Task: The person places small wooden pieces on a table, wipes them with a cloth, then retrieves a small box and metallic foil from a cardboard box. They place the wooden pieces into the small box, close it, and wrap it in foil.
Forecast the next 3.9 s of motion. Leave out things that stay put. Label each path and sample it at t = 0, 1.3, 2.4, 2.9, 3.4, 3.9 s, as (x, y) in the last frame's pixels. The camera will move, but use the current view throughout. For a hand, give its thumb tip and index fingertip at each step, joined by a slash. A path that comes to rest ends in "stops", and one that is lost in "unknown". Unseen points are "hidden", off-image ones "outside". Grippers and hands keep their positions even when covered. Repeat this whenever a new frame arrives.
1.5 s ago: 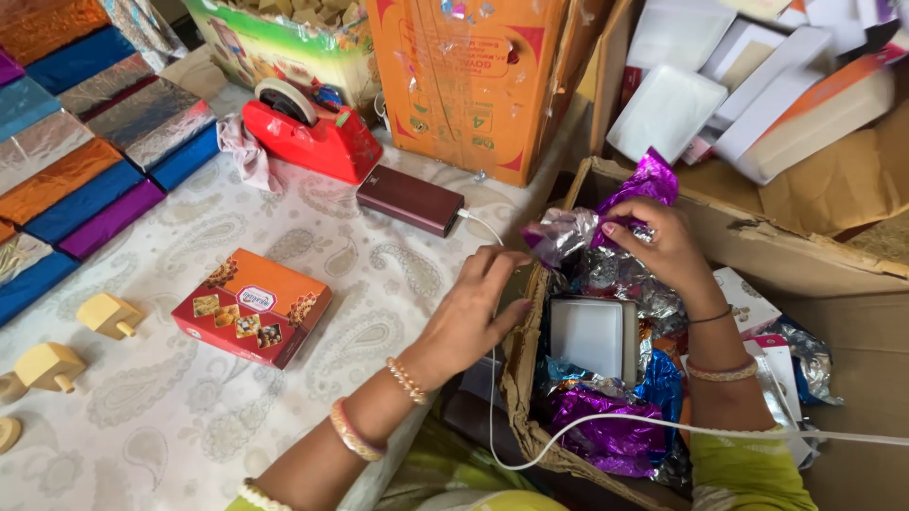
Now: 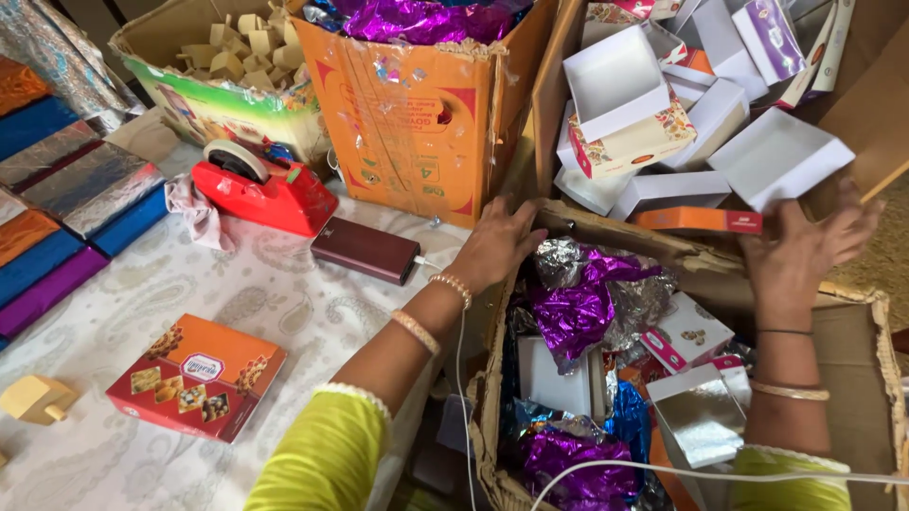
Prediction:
large brown cardboard box of foil scraps: (682, 376) (687, 365) (660, 338) (661, 345) (670, 358) (663, 362)
purple foil sheet with silver back: (575, 468) (575, 468) (575, 468) (575, 468) (575, 468) (562, 406)
left hand: (544, 236)/(541, 200) (537, 286)/(555, 238) (537, 309)/(535, 283) (537, 427)/(535, 418) (571, 465)/(562, 440) (548, 464)/(549, 424)
right hand: (746, 239)/(771, 227) (741, 184)/(769, 171) (705, 226)/(723, 189) (690, 209)/(727, 166) (692, 215)/(704, 179) (690, 223)/(695, 168)

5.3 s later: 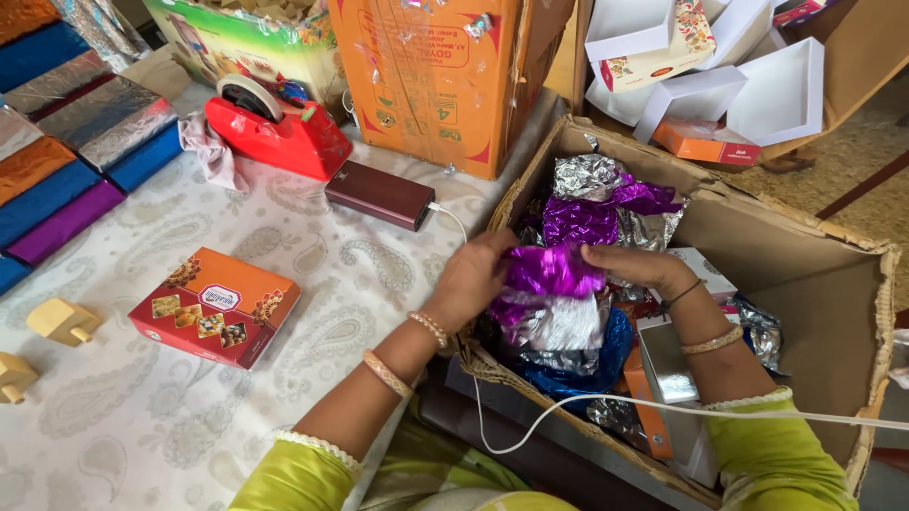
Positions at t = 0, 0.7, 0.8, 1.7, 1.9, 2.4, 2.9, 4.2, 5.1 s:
crumpled purple and silver foil: (599, 207) (599, 207) (599, 207) (593, 233) (593, 216) (589, 217) (591, 216) (596, 230) (570, 235)
purple foil sheet with silver back: (551, 291) (467, 239) (447, 244) (162, 292) (131, 309) (120, 316) (114, 316) (132, 313) (111, 316)
left hand: (504, 265)/(514, 248) (420, 228)/(416, 220) (406, 234)/(402, 223) (121, 306)/(129, 302) (99, 326)/(106, 318) (86, 334)/(95, 325) (84, 334)/(92, 326) (107, 332)/(112, 328) (100, 323)/(110, 319)
right hand: (583, 250)/(562, 269) (559, 276)/(551, 269) (556, 263)/(546, 258) (610, 209)/(610, 192) (576, 267)/(575, 232) (578, 250)/(575, 213) (583, 236)/(591, 203) (599, 241)/(605, 206) (598, 223)/(616, 192)

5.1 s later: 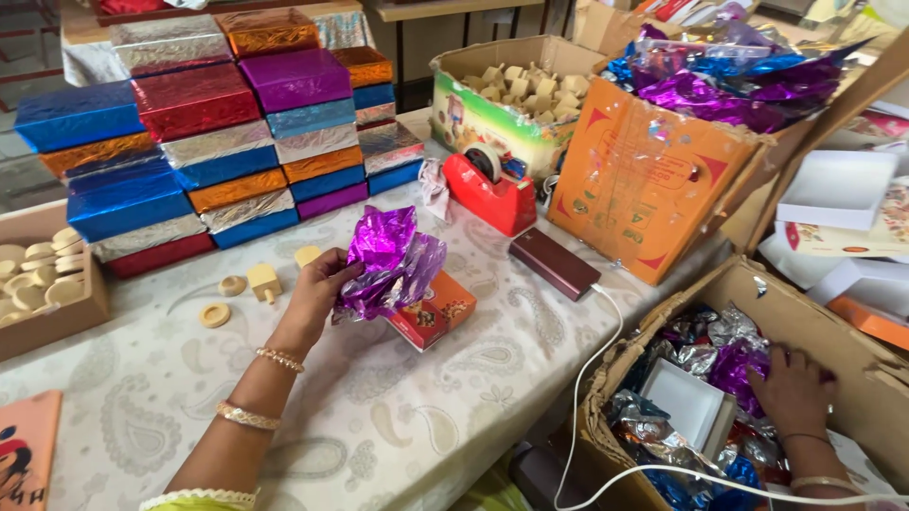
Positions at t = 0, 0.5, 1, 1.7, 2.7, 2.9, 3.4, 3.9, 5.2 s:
crumpled purple and silver foil: (739, 362) (730, 380) stops
purple foil sheet with silver back: (388, 264) (388, 256) (391, 234) (402, 265) (353, 248) (356, 256) (363, 237) (365, 222) (339, 238)
small red and silver foil scrap: hidden hidden hidden hidden (489, 307) (503, 346) (589, 350) (608, 349) hidden
left hand: (359, 267)/(365, 267) (358, 257)/(364, 259) (353, 242)/(361, 246) (372, 259)/(381, 249) (342, 255)/(341, 250) (343, 254)/(342, 240) (341, 239)/(327, 228) (306, 222)/(306, 202) (267, 230)/(258, 239)
right hand: (748, 369)/(777, 348) (806, 318)/(816, 322) outside/(792, 500) (400, 293)/(437, 251) (481, 304)/(499, 278) (510, 338)/(512, 325) (620, 357)/(613, 346) (623, 349)/(624, 336) (593, 420)/(620, 420)

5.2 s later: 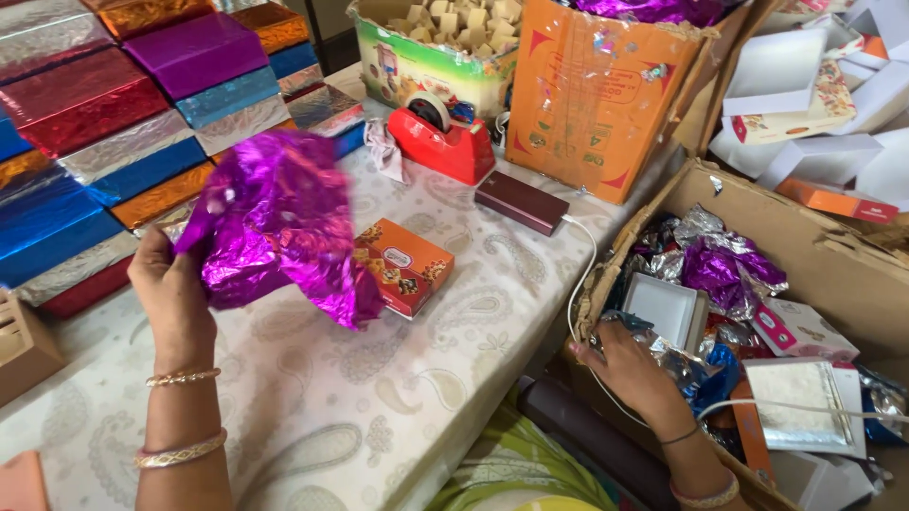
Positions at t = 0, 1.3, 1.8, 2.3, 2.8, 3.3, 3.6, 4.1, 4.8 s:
purple foil sheet with silver back: (281, 227) (280, 236) (262, 208) (262, 171) (303, 258) (324, 285) (320, 291) (306, 297) (300, 299)
left hand: (197, 237)/(189, 248) (183, 237)/(182, 236) (146, 226)/(133, 228) (162, 231)/(150, 202) (282, 297)/(306, 292) (271, 359)/(301, 343) (295, 309)/(279, 327) (358, 330)/(319, 277) (357, 328)/(330, 276)
right hand: (576, 344)/(601, 337) (516, 328)/(532, 298) (347, 299)/(343, 276) (261, 183)/(262, 153) (292, 179)/(257, 173) (353, 227)/(340, 209) (345, 232)/(331, 214) (384, 202)/(377, 194) (453, 80)/(451, 86)

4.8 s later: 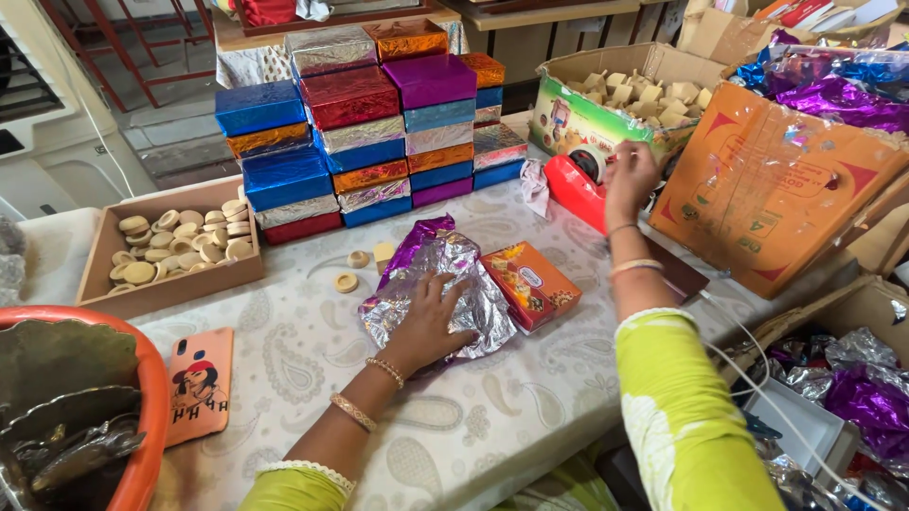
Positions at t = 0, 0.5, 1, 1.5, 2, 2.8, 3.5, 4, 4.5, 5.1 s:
purple foil sheet with silver back: (438, 295) (434, 294) (444, 288) (437, 306) (409, 286) (404, 282) (425, 329) stops
orange printed sweet box lid: (530, 284) (530, 284) (530, 284) (530, 284) (530, 284) (496, 252) (416, 247) (406, 218) (454, 188) (433, 204)
white inner tray of the sweet box: hidden hidden hidden hidden hidden hidden hidden (426, 305) (426, 282) (420, 273)
left hand: (477, 338)/(467, 284) (476, 349)/(473, 300) (478, 358)/(477, 309) (473, 348)/(467, 306) (391, 310)/(374, 289) (449, 334)/(449, 297) (387, 280)/(382, 275) (401, 286)/(396, 271) (396, 296)/(380, 275) (393, 290)/(377, 269)
right hand: (631, 144)/(627, 149) (438, 208)/(432, 207) (438, 192)/(444, 190) (440, 287)/(434, 266) (451, 302)/(432, 281) (497, 264)/(490, 248) (428, 249)/(435, 243) (412, 259)/(418, 228) (490, 196)/(468, 193) (461, 227)/(443, 202)

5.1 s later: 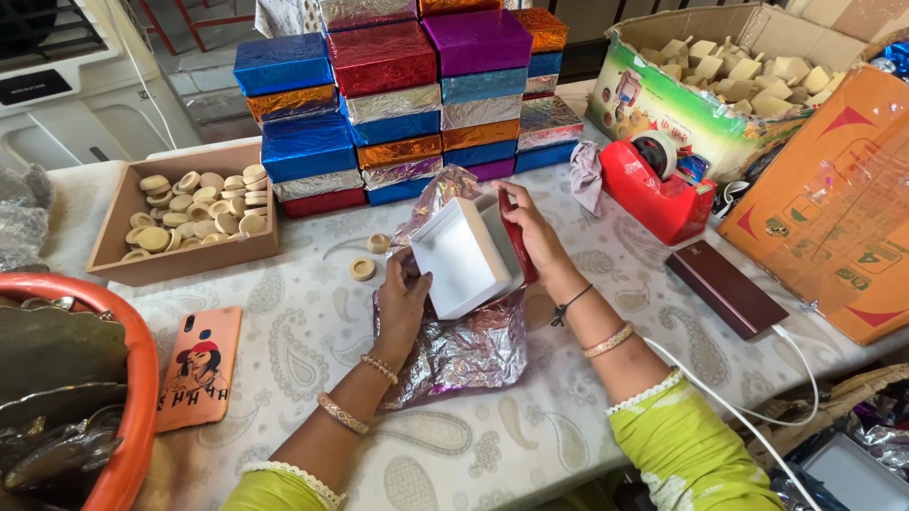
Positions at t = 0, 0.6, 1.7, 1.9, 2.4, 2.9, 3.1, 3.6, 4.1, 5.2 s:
orange printed sweet box lid: (508, 238) (511, 242) (509, 265) (504, 270) (495, 289) (484, 310) (480, 319) (485, 321) (491, 317) (491, 313)
white inner tray of the sweet box: (460, 260) (467, 254) (466, 264) (462, 270) (457, 274) (462, 275) (472, 273) stops
left hand: (430, 276)/(415, 251) (440, 270)/(418, 238) (436, 273)/(418, 238) (432, 274)/(414, 243) (422, 269)/(411, 254) (429, 265)/(419, 256) (454, 283)/(436, 254) (457, 330)/(443, 291) (464, 328)/(443, 293) (467, 307)/(446, 269)
right hand: (511, 216)/(493, 185) (493, 210)/(493, 195) (498, 215)/(483, 218) (494, 220)/(478, 224) (492, 221)/(471, 225) (473, 236)/(477, 226) (479, 232)/(482, 228) (480, 235)/(483, 231) (500, 228)/(505, 207) (482, 247)/(484, 220)

